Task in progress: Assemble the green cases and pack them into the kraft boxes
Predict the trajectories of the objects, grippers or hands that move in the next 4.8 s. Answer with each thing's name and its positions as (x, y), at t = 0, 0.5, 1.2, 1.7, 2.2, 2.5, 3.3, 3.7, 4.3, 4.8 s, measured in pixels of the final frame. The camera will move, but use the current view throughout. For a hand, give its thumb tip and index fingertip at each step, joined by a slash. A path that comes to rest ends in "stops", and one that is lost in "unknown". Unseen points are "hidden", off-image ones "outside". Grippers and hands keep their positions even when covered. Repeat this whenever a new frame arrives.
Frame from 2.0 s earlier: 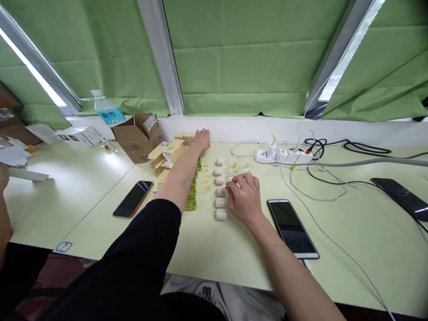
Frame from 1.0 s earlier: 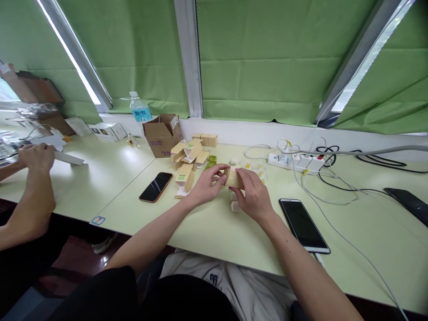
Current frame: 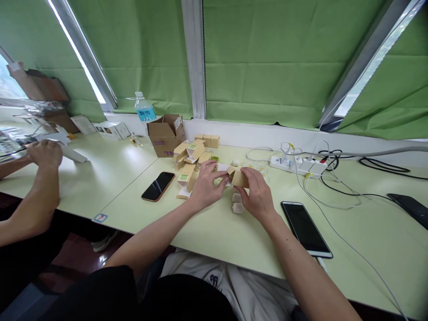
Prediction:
kraft box with green label: (239, 177) (237, 180) (260, 172) (255, 167) (249, 167) (247, 168) (244, 171) (243, 172) (240, 172) (246, 169)
green case lid: hidden hidden (224, 184) (226, 210) stops
left hand: (228, 178)/(229, 178) (227, 175)/(225, 178) (224, 181)/(219, 184) (224, 208)/(228, 206) (242, 178)/(242, 160) (238, 181)/(239, 165) (239, 184)/(238, 167) (241, 186)/(237, 170) (235, 193)/(233, 170) (239, 182)/(230, 169)
right hand: (237, 185)/(240, 168) (234, 186)/(237, 170) (251, 173)/(263, 162) (257, 169)/(255, 167) (254, 172)/(247, 166) (253, 173)/(249, 166) (248, 177)/(242, 166) (246, 181)/(244, 167) (243, 182)/(244, 168) (249, 172)/(245, 170)

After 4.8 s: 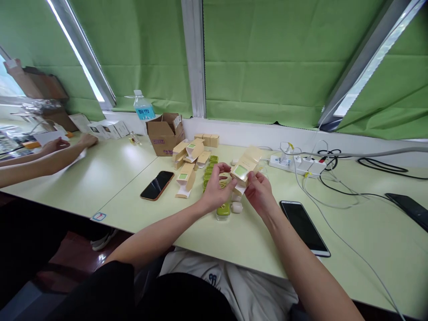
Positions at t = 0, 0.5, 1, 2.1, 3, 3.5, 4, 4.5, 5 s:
kraft box with green label: (245, 168) (243, 170) (243, 172) (188, 155) (189, 161) stops
green case lid: (223, 210) (223, 210) (223, 210) (223, 210) (223, 210) (225, 197) (227, 177) (220, 171) (215, 168)
clear plastic case cup: (223, 218) (223, 218) (223, 218) (223, 218) (223, 218) (226, 205) (236, 178) (242, 177) (251, 188)
pale pink roll: hidden hidden hidden hidden hidden hidden (234, 178) (226, 172) (221, 169)
left hand: (238, 181)/(229, 168) (229, 182)/(228, 170) (231, 183)/(239, 186) (189, 159)/(182, 167) (199, 175)/(197, 170) (234, 205)/(231, 195) (231, 165)/(233, 174) (218, 164)/(224, 168) (212, 162)/(218, 164)
right hand: (249, 171)/(245, 169) (245, 171)/(242, 170) (247, 170)/(246, 169) (242, 172)/(240, 172) (238, 179)/(238, 176) (245, 177)/(243, 172) (235, 183)/(235, 168) (239, 181)/(239, 167) (252, 192)/(254, 183)

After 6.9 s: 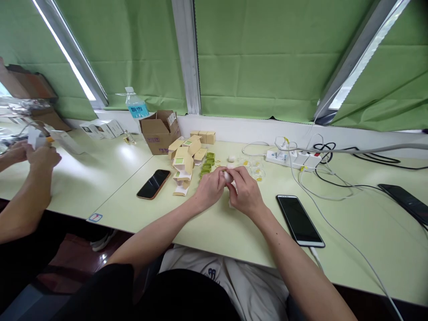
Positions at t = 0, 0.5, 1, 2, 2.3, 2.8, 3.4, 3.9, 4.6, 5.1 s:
green case lid: (224, 176) (225, 172) (209, 158) (228, 172) (229, 178) (236, 174) (234, 176) (232, 176) (231, 171) (202, 192)
pale pink roll: (227, 177) (232, 171) (219, 193) stops
left hand: (221, 172)/(228, 171) (233, 175)/(232, 170) (219, 162)/(211, 152) (233, 181)/(233, 164) (237, 189)/(238, 172) (232, 176)/(233, 166) (233, 171)/(229, 181) (233, 171)/(226, 181) (231, 176)/(230, 168) (199, 198)/(204, 186)
right hand: (229, 181)/(224, 172) (232, 176)/(232, 169) (222, 194)/(222, 194) (240, 172)/(234, 171) (235, 175)/(230, 178) (240, 173)/(235, 173) (239, 176)/(232, 173) (238, 176)/(230, 174) (240, 173)/(236, 172) (226, 170)/(224, 172)

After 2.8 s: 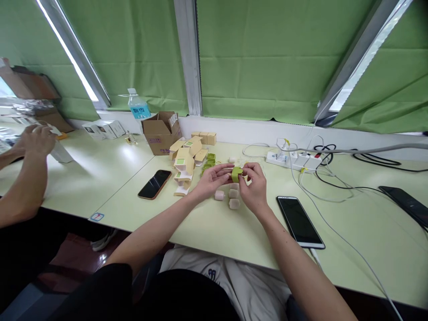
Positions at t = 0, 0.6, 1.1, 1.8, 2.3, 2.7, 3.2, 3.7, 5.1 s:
green case lid: (237, 175) (234, 177) (232, 177) (231, 172) (203, 192) (207, 203) (201, 204) stops
left hand: (233, 177)/(234, 167) (233, 172)/(229, 182) (233, 172)/(226, 182) (231, 177)/(230, 169) (199, 199)/(204, 186) (203, 209)/(206, 197) (201, 207)/(195, 215) (190, 201)/(185, 211) (218, 175)/(219, 173)
right hand: (240, 174)/(236, 174) (239, 177)/(232, 174) (238, 177)/(230, 175) (241, 174)/(236, 173) (227, 171)/(224, 173) (238, 167)/(234, 170) (242, 181)/(239, 180) stops

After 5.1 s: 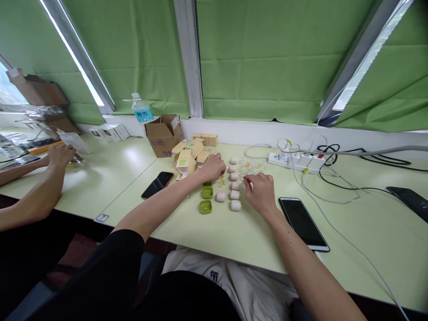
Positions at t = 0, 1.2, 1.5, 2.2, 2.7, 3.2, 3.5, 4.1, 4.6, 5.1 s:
kraft box with green label: (213, 139) (213, 139) (218, 139) (231, 139) (228, 175) (227, 180) (227, 181) (227, 179) (233, 178) (233, 178)
left hand: (220, 176)/(221, 175) (216, 143)/(211, 135) (218, 146)/(217, 135) (225, 143)/(229, 134) (221, 181)/(232, 167) (218, 182)/(229, 172) (219, 186)/(231, 173) (209, 177)/(221, 171) (219, 176)/(222, 175) (221, 177)/(223, 168)
right hand: (246, 181)/(243, 182) (248, 183)/(244, 185) (247, 182)/(243, 184) (247, 180)/(247, 168) (230, 182)/(227, 165) (233, 186)/(225, 168) (234, 187)/(224, 169) (229, 185)/(228, 166) stops

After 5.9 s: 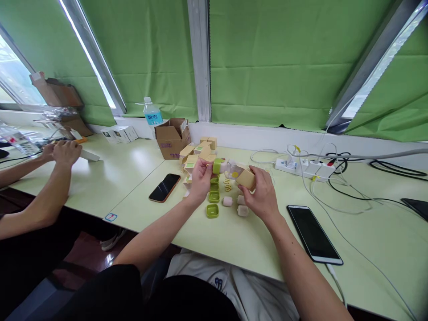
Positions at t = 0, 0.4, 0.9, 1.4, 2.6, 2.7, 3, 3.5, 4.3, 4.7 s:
kraft box with green label: (245, 178) (245, 179) (242, 179) (241, 178) (238, 179) (240, 178) (252, 171) (252, 172) (250, 172) (257, 167)
green-lidded clear case: (221, 167) (225, 170) (225, 172) (227, 173) (223, 171) (221, 170) (216, 183) (236, 226) stops
left hand: (214, 162)/(209, 166) (220, 166)/(215, 169) (220, 164)/(215, 169) (223, 168)/(217, 171) (220, 163)/(214, 168) (217, 162)/(211, 167) (211, 174)/(204, 178) (235, 220)/(235, 221) (237, 198)/(239, 193) (240, 177)/(238, 160)
right hand: (241, 184)/(247, 167) (242, 185)/(245, 170) (240, 187)/(243, 170) (241, 186)/(243, 168) (238, 187)/(240, 168) (240, 186)/(242, 168) (250, 180)/(256, 163) (249, 180)/(256, 162) (242, 179)/(254, 161) (247, 174)/(259, 162)

